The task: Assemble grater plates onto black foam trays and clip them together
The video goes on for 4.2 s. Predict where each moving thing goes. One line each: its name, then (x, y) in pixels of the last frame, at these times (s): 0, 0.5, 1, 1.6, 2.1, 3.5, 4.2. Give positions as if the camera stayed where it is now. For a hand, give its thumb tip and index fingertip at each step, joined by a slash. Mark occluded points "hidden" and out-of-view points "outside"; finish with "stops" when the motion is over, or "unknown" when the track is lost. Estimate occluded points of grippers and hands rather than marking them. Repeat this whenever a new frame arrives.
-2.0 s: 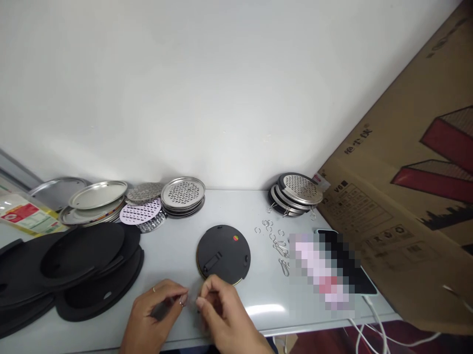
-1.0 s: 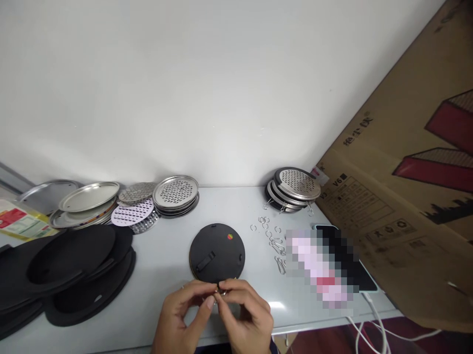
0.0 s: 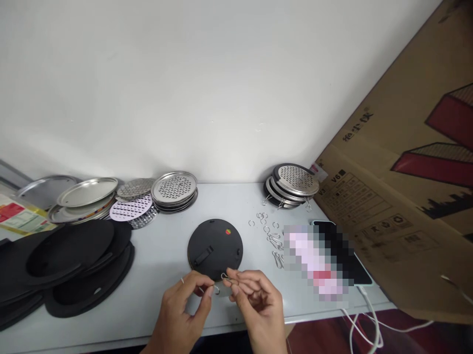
small metal snap clip: (213, 289) (218, 287) (220, 286) (222, 287) (222, 291) (225, 293) (216, 291)
small metal ring: (225, 277) (223, 287) (225, 287) (227, 289) (226, 290) (230, 289) (218, 291)
left hand: (209, 287)/(214, 289) (211, 283)/(215, 290) (215, 281)/(215, 292) (214, 282)/(215, 292) (210, 285)/(214, 294) (220, 291)/(227, 291) (211, 288)/(215, 294)
right hand: (233, 284)/(235, 281) (228, 291)/(225, 293) (232, 289)/(229, 293) (233, 292)/(230, 298) (232, 294)/(227, 301) (231, 285)/(230, 291) (222, 294)/(221, 303)

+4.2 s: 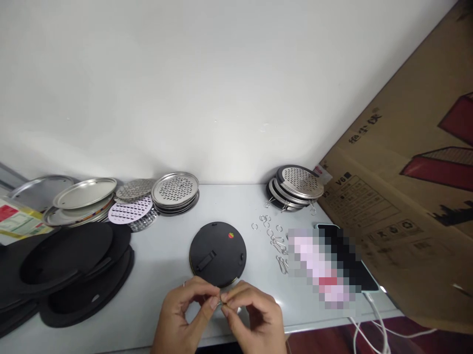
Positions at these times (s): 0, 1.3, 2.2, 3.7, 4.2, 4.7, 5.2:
round black foam tray with grater plate: (218, 253) (218, 253) (218, 253) (216, 269) (218, 281) (217, 290) (215, 292)
small metal snap clip: (220, 301) (216, 316) (207, 297) (193, 279) (194, 291) (194, 289) (193, 284)
small metal ring: (222, 301) hidden hidden (195, 266) (195, 277) (196, 276) (194, 272)
left hand: (214, 297)/(218, 303) (219, 318)/(217, 315) (204, 297)/(206, 305) (192, 274)/(194, 270) (191, 285)/(198, 273) (191, 285)/(198, 273) (190, 279)/(196, 267)
right hand: (226, 304)/(225, 314) (229, 315)/(216, 327) (215, 306)/(210, 281) (212, 287)/(227, 236) (214, 334)/(222, 251) (220, 351)/(216, 260) (215, 342)/(215, 261)

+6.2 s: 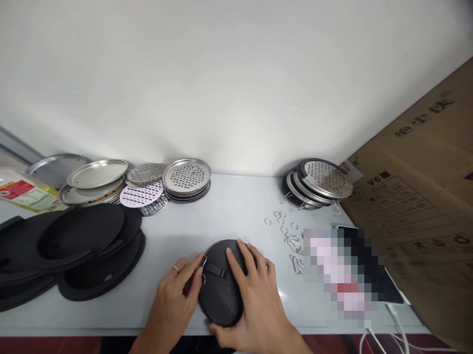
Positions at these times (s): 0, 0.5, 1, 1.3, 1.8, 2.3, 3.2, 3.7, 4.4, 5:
small metal snap clip: (203, 272) (203, 272) (204, 273) (205, 271) (203, 268) (203, 267) (205, 265) (202, 260) stops
left hand: (199, 268)/(205, 254) (199, 268)/(204, 254) (200, 269)/(208, 255) (201, 268)/(209, 255) (199, 264)/(204, 252) (200, 263)/(206, 251) (202, 262)/(208, 252) stops
right hand: (220, 329)/(226, 252) (220, 330)/(226, 252) (221, 328)/(226, 252) (221, 328)/(226, 251) (220, 324)/(225, 249) (219, 321)/(225, 248) stops

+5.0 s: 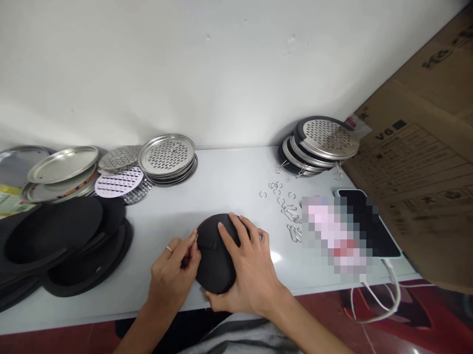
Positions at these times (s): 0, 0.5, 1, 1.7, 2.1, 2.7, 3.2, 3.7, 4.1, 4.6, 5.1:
round black foam tray with grater plate: (219, 254) (218, 254) (218, 252) (218, 254) (219, 253) (218, 250) (217, 261) (219, 275) (227, 268) (227, 279) (224, 281)
small metal snap clip: (196, 242) (196, 241) (197, 240) (195, 242) (195, 245) (198, 240) (184, 242) (186, 242) (200, 239) (206, 238) (206, 235)
left hand: (193, 242)/(197, 233) (193, 241)/(199, 233) (193, 241)/(201, 233) (194, 244)/(200, 236) (193, 246)/(200, 235) (195, 248)/(202, 243) (183, 243)/(183, 242) (185, 241)/(189, 241) (195, 236)/(202, 235) (199, 243)/(210, 234) (200, 241)/(211, 234)
right hand: (215, 293)/(219, 226) (214, 293)/(219, 225) (214, 295)/(219, 226) (210, 296)/(220, 226) (209, 298)/(220, 226) (207, 292)/(221, 223) (207, 288)/(230, 217) (215, 273)/(242, 243) (231, 257)/(254, 255) (237, 264)/(254, 263) (235, 263)/(236, 242)

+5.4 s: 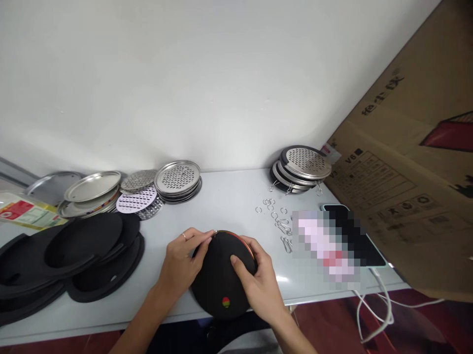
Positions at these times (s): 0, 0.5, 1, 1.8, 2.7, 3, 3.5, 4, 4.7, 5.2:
right hand: (233, 253)/(231, 240) (234, 251)/(232, 238) (235, 250)/(232, 239) (220, 245)/(215, 225) (215, 255)/(216, 231) (217, 256)/(215, 227) (217, 255)/(214, 231) (216, 258)/(213, 240) stops

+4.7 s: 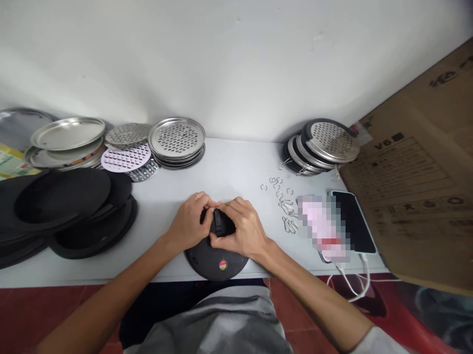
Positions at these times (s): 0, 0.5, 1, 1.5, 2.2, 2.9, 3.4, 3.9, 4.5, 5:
round black foam tray with grater plate: (217, 246) (216, 246) (215, 249) (215, 249) (214, 251) (217, 253) (237, 231) (378, 121) (342, 131) (362, 132)
small metal snap clip: (214, 207) (213, 208) (211, 208) (214, 207) (211, 208) (209, 210) (254, 198) hidden hidden hidden
left hand: (210, 208)/(215, 212) (208, 208)/(213, 212) (206, 209)/(211, 210) (206, 207)/(210, 212) (205, 208)/(209, 214) (199, 208)/(205, 207) (190, 203)/(197, 197) (197, 204)/(202, 200) (200, 204)/(205, 200) (169, 158)/(173, 152)
right hand: (215, 230)/(215, 212) (213, 231)/(213, 210) (210, 233)/(209, 209) (213, 229)/(214, 212) (207, 235)/(213, 216) (204, 247)/(219, 211) (237, 217)/(247, 203) (368, 139)/(375, 112) (320, 146)/(329, 131) (261, 230)/(260, 214)

